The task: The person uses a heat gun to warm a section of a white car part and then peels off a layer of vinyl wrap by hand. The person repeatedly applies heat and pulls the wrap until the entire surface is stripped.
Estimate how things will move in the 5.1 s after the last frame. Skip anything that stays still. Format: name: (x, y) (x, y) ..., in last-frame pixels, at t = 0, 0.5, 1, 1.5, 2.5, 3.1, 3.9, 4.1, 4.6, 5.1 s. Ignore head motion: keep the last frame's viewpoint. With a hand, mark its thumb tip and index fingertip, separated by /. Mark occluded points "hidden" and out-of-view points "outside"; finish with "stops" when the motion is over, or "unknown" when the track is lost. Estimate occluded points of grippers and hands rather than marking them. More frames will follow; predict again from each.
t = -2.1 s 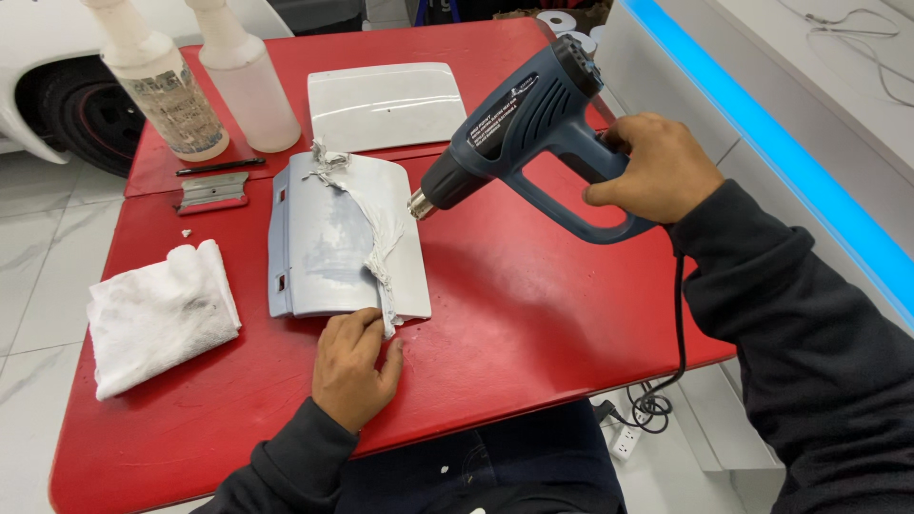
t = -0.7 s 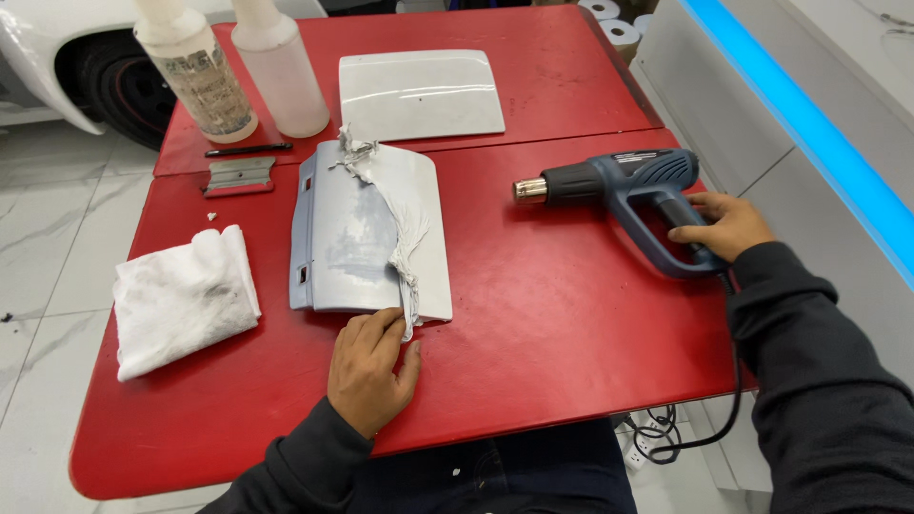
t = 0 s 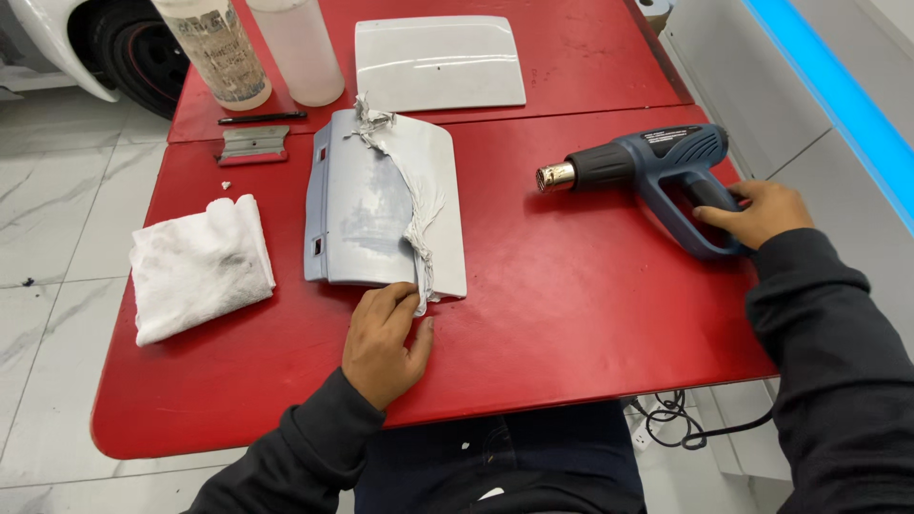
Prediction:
gray curved car panel: (383, 203) (383, 203) (383, 203) (379, 204) (392, 192) (387, 197) (395, 190) (394, 184) (397, 173) (399, 155)
crumpled white vinyl wrap: (427, 193) (425, 195) (418, 193) (421, 195) (421, 160) (416, 157) (418, 151) (421, 148) (415, 133) (420, 114)
left hand: (426, 315)/(420, 297) (441, 330)/(429, 302) (404, 315)/(401, 290) (388, 287)/(393, 255) (462, 236)/(438, 214) (468, 211)/(438, 192) (467, 209)/(437, 182) (467, 200)/(444, 166) (472, 187)/(446, 169) (464, 182)/(440, 165)
right hand: (698, 212)/(717, 201) (429, 299)/(449, 287) (422, 293)/(417, 298) (436, 302)/(428, 305) (474, 234)/(483, 235) (492, 203)/(497, 208) (499, 207)/(524, 174) (494, 181)/(515, 176) (521, 149)/(536, 153) (529, 143)/(547, 126)

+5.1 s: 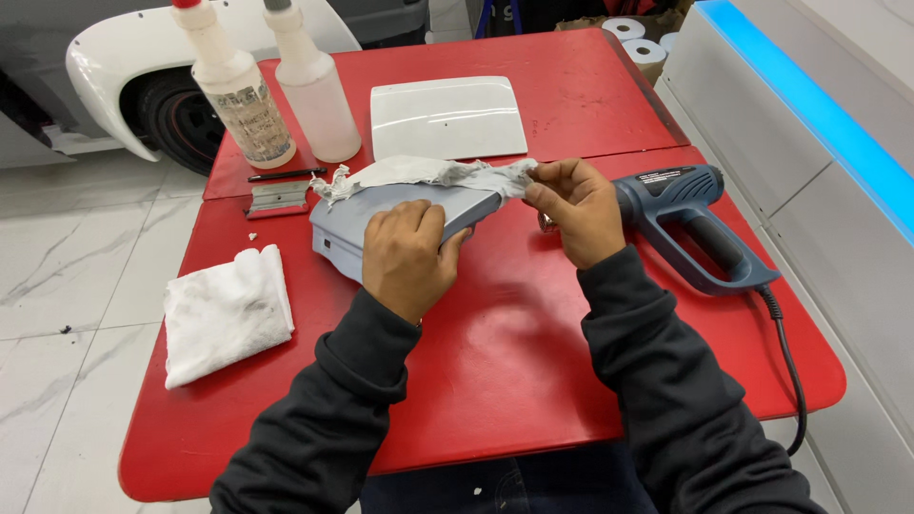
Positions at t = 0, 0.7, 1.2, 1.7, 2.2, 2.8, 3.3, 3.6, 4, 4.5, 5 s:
gray curved car panel: (406, 208) (403, 213) (398, 212) (392, 209) (398, 226) (395, 233) (395, 238) stops
crumpled white vinyl wrap: (424, 173) (420, 171) (415, 175) (412, 170) (415, 185) (405, 190) (405, 194) (402, 192) (403, 195) (402, 195) (396, 191)
left hand: (465, 232)/(442, 218) (485, 226)/(461, 210) (478, 228)/(453, 218) (475, 213)/(448, 209) (486, 241)/(459, 236) (472, 276)/(445, 272) (470, 282)/(447, 279) (470, 277)/(447, 274) (470, 289)/(449, 285) (468, 283)/(446, 279) (462, 280)/(437, 280)
right hand: (523, 195)/(540, 179) (514, 196)/(518, 199) (523, 199)/(529, 198) (498, 185)/(503, 166) (519, 200)/(529, 203) (513, 200)/(523, 199) (490, 240)/(498, 229) (501, 228)/(502, 222) (506, 213)/(517, 216) (497, 238)/(517, 233) (507, 210)/(518, 203)

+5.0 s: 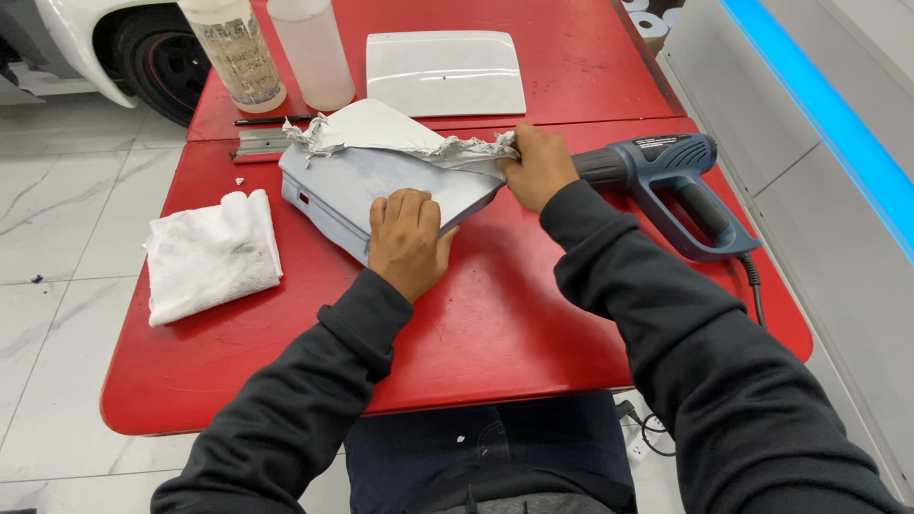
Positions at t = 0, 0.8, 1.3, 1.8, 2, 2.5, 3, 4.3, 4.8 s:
gray curved car panel: (386, 178) (384, 163) (384, 162) (387, 163) (385, 159) (383, 159) (391, 162) (401, 155) (379, 146)
crumpled white vinyl wrap: (393, 133) (389, 121) (382, 122) (390, 121) (387, 120) (383, 120) (387, 121) (373, 113) (442, 114)
left hand: (457, 224)/(432, 222) (440, 240)/(448, 191) (442, 243)/(446, 192) (449, 237)/(451, 185) (439, 240)/(441, 190) (438, 241)/(438, 192) (444, 245)/(453, 195) (450, 128)/(445, 132) (425, 99)/(432, 111)
right hand: (504, 160)/(516, 153) (487, 155)/(489, 153) (486, 183)/(487, 160) (511, 167)/(513, 162) (500, 162)/(506, 159) (484, 134)/(482, 131) (478, 113)/(480, 118) (478, 142)/(531, 85) (489, 68)/(498, 98)

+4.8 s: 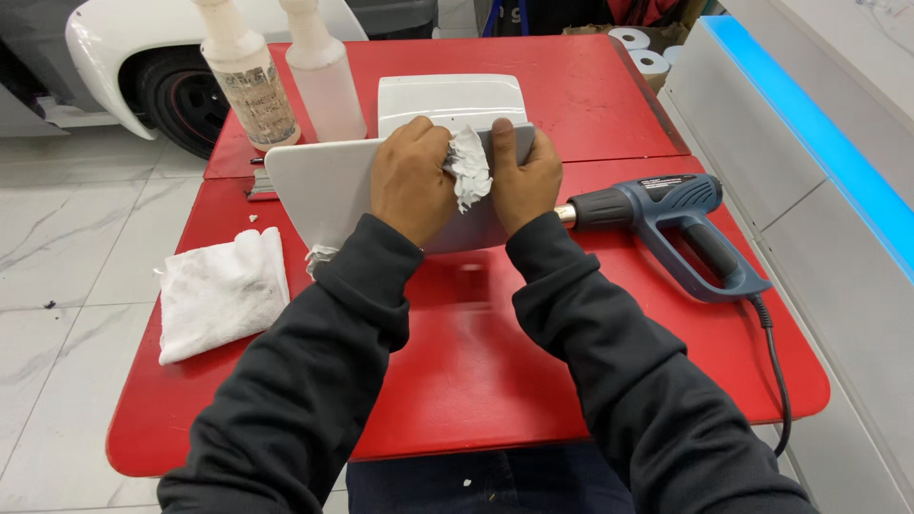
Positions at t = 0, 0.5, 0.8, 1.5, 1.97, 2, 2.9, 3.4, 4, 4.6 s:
gray curved car panel: (393, 196) (437, 194) (457, 211) (469, 215) (454, 206) (449, 205) (463, 173) (453, 202) (451, 217) (435, 207)
crumpled white vinyl wrap: (454, 168) (412, 183) (419, 211) (388, 304) (414, 289) (417, 285) (430, 271) (436, 296) (436, 303) (416, 290)
left hand: (438, 154)/(444, 165) (442, 148)/(438, 154) (456, 180)/(461, 183) (379, 282)/(404, 290) (414, 293)/(387, 297) (427, 287)/(392, 281) (414, 196)/(390, 216) (401, 266)/(379, 294) (408, 308)/(379, 338) (377, 257)/(377, 289)
right hand: (499, 124)/(508, 149) (528, 109)/(535, 147) (554, 109)/(553, 146) (527, 77)/(545, 117) (505, 68)/(532, 109) (501, 67)/(531, 108) (509, 47)/(551, 90) (474, 65)/(514, 101) (472, 90)/(502, 119) (461, 183)/(488, 137)

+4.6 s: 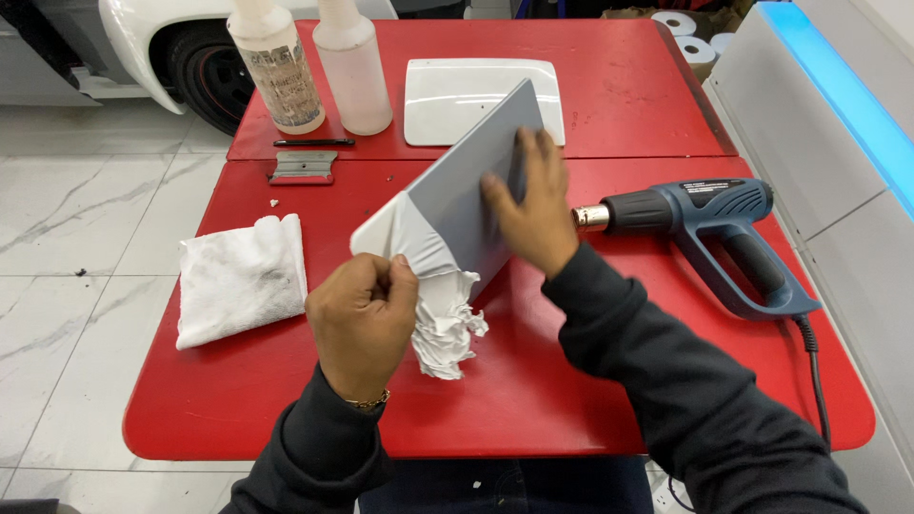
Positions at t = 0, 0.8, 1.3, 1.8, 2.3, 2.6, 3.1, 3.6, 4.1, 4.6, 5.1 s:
gray curved car panel: (460, 204) (421, 232) (446, 239) (469, 236) (468, 240) (475, 240) (477, 242) (469, 234) (438, 224) stops
crumpled white vinyl wrap: (436, 296) (435, 305) (471, 305) (473, 308) (479, 304) (482, 302) (481, 314) (503, 295) (481, 281) (482, 293) (477, 299)
left hand: (395, 258)/(394, 293) (350, 287)/(354, 288) (430, 315)/(428, 336) (446, 331)/(441, 356) (467, 255)/(505, 228) (483, 256)/(507, 226) (483, 253)/(505, 225) (504, 248)/(497, 210) (503, 230)/(495, 199) stops
right hand: (489, 178)/(521, 128) (468, 270)/(489, 224) (482, 255)/(493, 210) (497, 333)/(478, 273) (502, 272)/(502, 267) (508, 271)/(516, 276) (498, 330)/(506, 330) (534, 301)/(524, 270) (521, 260)/(507, 250) (527, 300)/(510, 288) (508, 328)/(497, 302)

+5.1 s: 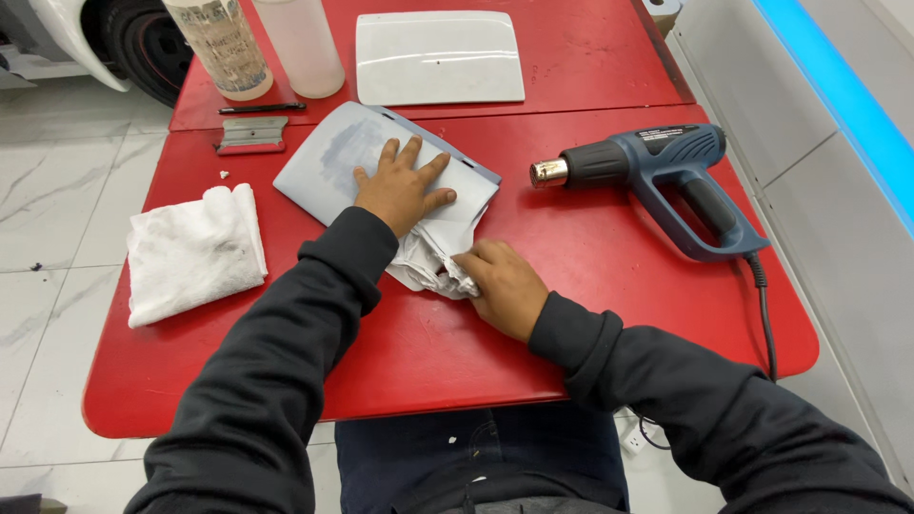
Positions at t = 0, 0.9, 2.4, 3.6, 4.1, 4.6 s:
crumpled white vinyl wrap: (434, 258) (406, 254) (473, 252) (479, 245) (474, 252) (482, 251)
left hand: (456, 188)/(447, 157) (399, 209)/(370, 153) (414, 217)/(415, 173) (425, 222)/(414, 171) stops
right hand: (467, 285)/(454, 260) (417, 225)/(419, 223) (414, 282)/(422, 287) (437, 295)/(433, 296) (461, 308)/(461, 310) (459, 320)/(457, 270)

